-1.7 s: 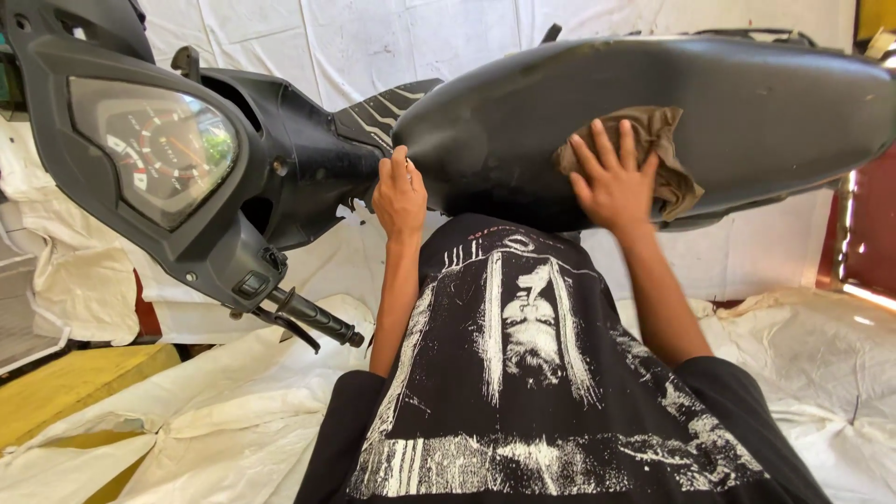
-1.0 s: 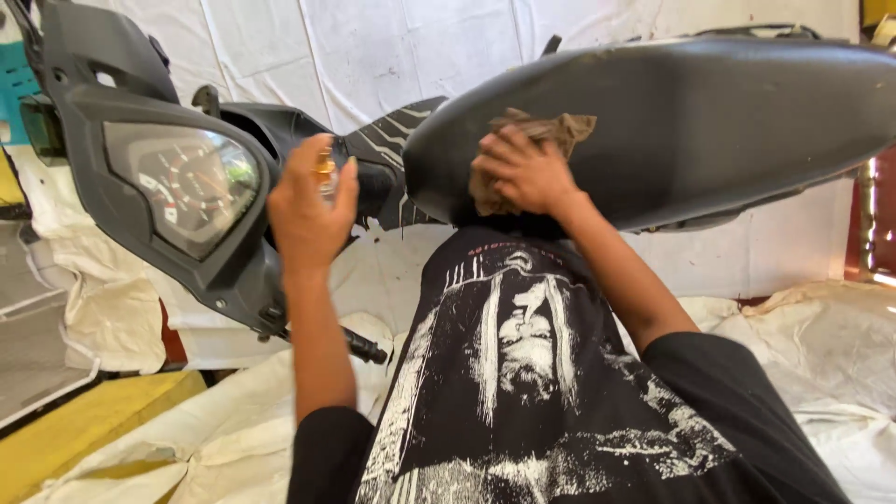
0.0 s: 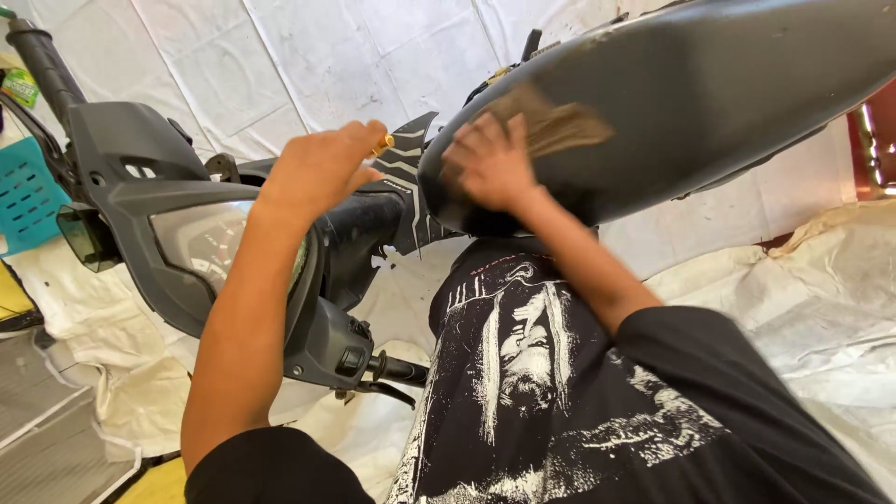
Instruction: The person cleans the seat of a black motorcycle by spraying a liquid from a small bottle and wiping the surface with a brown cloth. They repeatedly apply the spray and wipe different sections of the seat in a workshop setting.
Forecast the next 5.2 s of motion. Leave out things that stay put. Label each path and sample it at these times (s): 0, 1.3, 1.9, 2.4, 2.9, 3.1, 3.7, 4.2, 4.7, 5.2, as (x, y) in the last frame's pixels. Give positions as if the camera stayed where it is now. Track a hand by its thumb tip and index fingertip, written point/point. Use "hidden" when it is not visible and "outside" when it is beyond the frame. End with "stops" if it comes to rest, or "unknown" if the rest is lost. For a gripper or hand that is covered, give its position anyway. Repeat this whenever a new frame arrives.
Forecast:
brown cloth: (521, 134) (491, 149) (557, 171) (634, 184) (667, 192) (591, 231) (611, 217) (710, 175) (696, 139) (655, 164)
small clear spray bottle with gold top: (375, 148) (442, 218) (456, 232) (460, 229) (463, 231) (466, 233) (470, 225) (471, 225) (473, 225) (549, 223)
left hand: (374, 173)/(371, 140) (444, 188)/(415, 176) (464, 198)/(457, 199) (475, 212)/(472, 210) (476, 214)/(472, 217) (475, 212)/(473, 218) (478, 212)/(473, 216) (480, 213)/(474, 213) (481, 213)/(473, 214) (555, 234)/(553, 231)
right hand: (463, 173)/(449, 145) (449, 200)/(438, 180) (507, 222)/(494, 193) (558, 210)/(563, 173) (643, 203)/(660, 170) (533, 255)/(536, 222) (546, 245)/(549, 211) (667, 176)/(712, 138) (703, 139)/(735, 95) (644, 186)/(646, 151)

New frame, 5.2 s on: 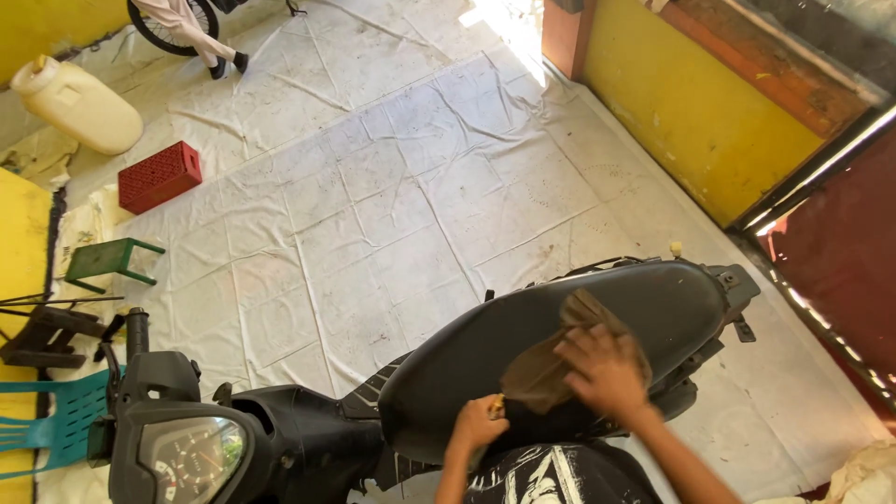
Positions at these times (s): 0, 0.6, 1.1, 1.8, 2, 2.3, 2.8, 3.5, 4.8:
brown cloth: (571, 356) (569, 338) (591, 326) (600, 353) (624, 333) (583, 326) (612, 317) (613, 332) (526, 342)
small clear spray bottle with gold top: (494, 412) (489, 415) (491, 427) (496, 421) (494, 426) (485, 412) (481, 433) (442, 430) (436, 417)
left hand: (501, 423)/(499, 420) (498, 398)/(499, 396) (497, 405)/(498, 410) (501, 408)/(499, 415) (498, 411)/(494, 414) (491, 408)/(486, 410) (488, 417)/(484, 421) (454, 407)/(447, 414) (449, 390)/(444, 400)
right hand: (567, 375)/(560, 345) (568, 374)/(546, 355) (572, 378)/(550, 351) (590, 400)/(569, 389) (624, 328)/(615, 298) (548, 363)/(529, 341) (604, 312)/(609, 281) (571, 360)/(569, 330) (475, 370)/(472, 346)

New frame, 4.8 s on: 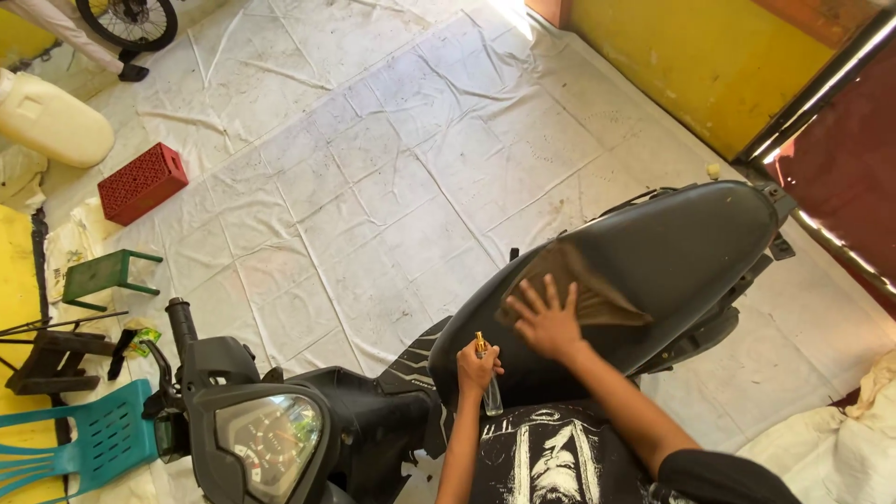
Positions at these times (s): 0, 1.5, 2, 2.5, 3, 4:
brown cloth: (567, 291) (532, 275) (506, 327) (551, 328) (666, 263) (643, 299)
small clear spray bottle with gold top: (487, 375) (465, 415) (475, 401) (484, 407) (493, 405) (522, 396)
left hand: (496, 348)/(493, 358) (462, 382)/(458, 386) (471, 369)/(468, 371) (454, 366)/(480, 384) (477, 363)/(497, 387) (491, 349)/(519, 374)
right hand: (518, 326)/(510, 302) (532, 267)/(541, 240) (490, 359)/(476, 332) (536, 371)/(519, 347) (625, 280)/(634, 246) (634, 302)/(639, 266)

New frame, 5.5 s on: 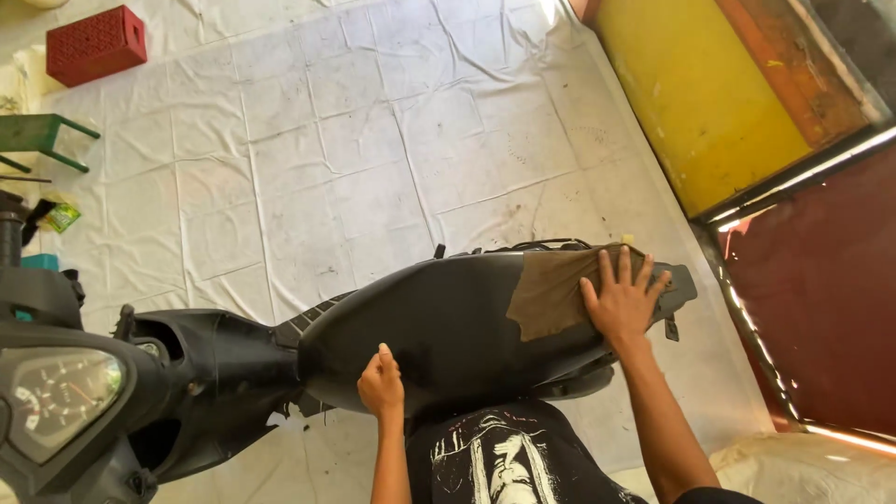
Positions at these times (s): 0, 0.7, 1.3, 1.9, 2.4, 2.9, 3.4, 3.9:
brown cloth: (571, 290) (530, 284) (537, 294) (540, 307) (501, 318) (481, 314) (435, 332) (439, 307)
small clear spray bottle with gold top: hidden (385, 378) (357, 370) (378, 371) (371, 369) (376, 371) (367, 378) (372, 378)
left hand: (380, 349)/(397, 374) (357, 336)/(384, 354) (334, 316)/(358, 340) (370, 313)/(387, 345) (368, 312)/(381, 344) (377, 314)/(389, 344) (364, 319)/(378, 352) (368, 319)/(382, 352)
right hand: (582, 279)/(607, 249) (528, 302)/(543, 267) (523, 299)/(559, 272) (514, 312)/(532, 278) (499, 317)/(513, 287) (485, 316)/(492, 290) (417, 351)/(418, 319) (391, 326)/(393, 301)

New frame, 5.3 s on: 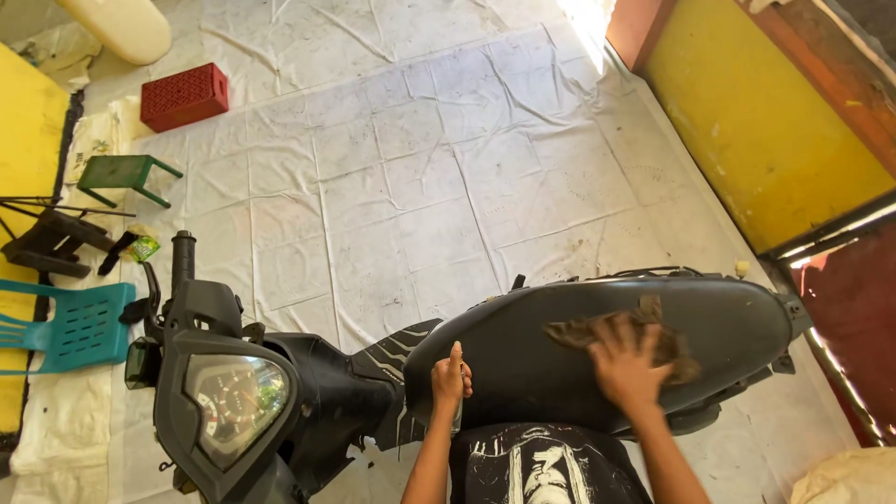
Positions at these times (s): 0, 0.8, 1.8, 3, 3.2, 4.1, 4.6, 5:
brown cloth: (627, 346) (712, 324) (632, 354) (647, 278) (662, 296) (592, 338) (523, 355) (597, 277)
small clear spray bottle with gold top: (459, 399) (479, 402) (468, 418) (467, 417) (468, 416) (449, 401) (438, 393) (411, 394)
left hand: (453, 343)/(466, 378) (469, 353)/(484, 388) (457, 362)/(474, 392) (448, 366)/(467, 390) (451, 365)/(469, 390) (436, 376)/(456, 395) (437, 374)/(445, 394) (414, 375)/(429, 393)
right hand: (591, 350)/(600, 321) (719, 318)/(727, 287) (639, 354)/(631, 321) (646, 276)/(649, 257) (611, 312)/(605, 287) (597, 337)/(592, 308) (508, 397)/(483, 381) (565, 290)/(577, 260)

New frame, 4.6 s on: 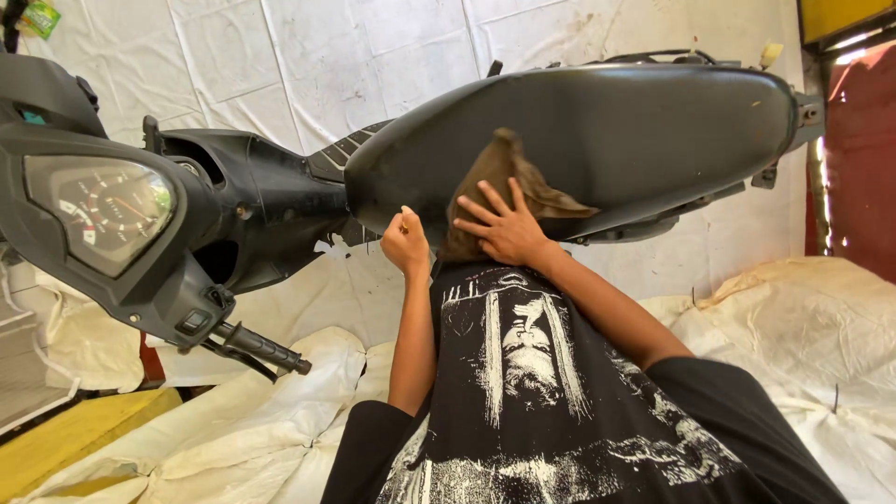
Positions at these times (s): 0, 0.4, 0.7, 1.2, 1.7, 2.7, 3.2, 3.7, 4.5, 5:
brown cloth: (507, 199) (623, 113) (439, 168) (426, 153) (477, 84) (565, 170) (447, 230) (573, 232) (584, 220) (569, 237)
small clear spray bottle with gold top: (405, 230) (371, 230) (351, 236) (304, 250) (313, 267) (343, 262) (376, 266) (401, 240) (421, 258) (420, 264)
left hand: (404, 210)/(413, 232) (375, 210)/(392, 231) (370, 210)/(379, 234) (285, 216)/(321, 234) (285, 229)/(321, 241) (307, 201)/(347, 224) (368, 215)/(381, 233) (426, 235)/(414, 239) (448, 249)/(432, 219) (440, 250)/(421, 220)
right hand: (481, 242)/(456, 223) (577, 125)/(605, 83) (417, 214)/(396, 190) (387, 192)/(374, 161) (421, 83)/(437, 73) (552, 188)/(566, 153) (458, 246)/(449, 219) (515, 242)/(517, 206) (593, 215)/(607, 177) (543, 277)/(534, 244)

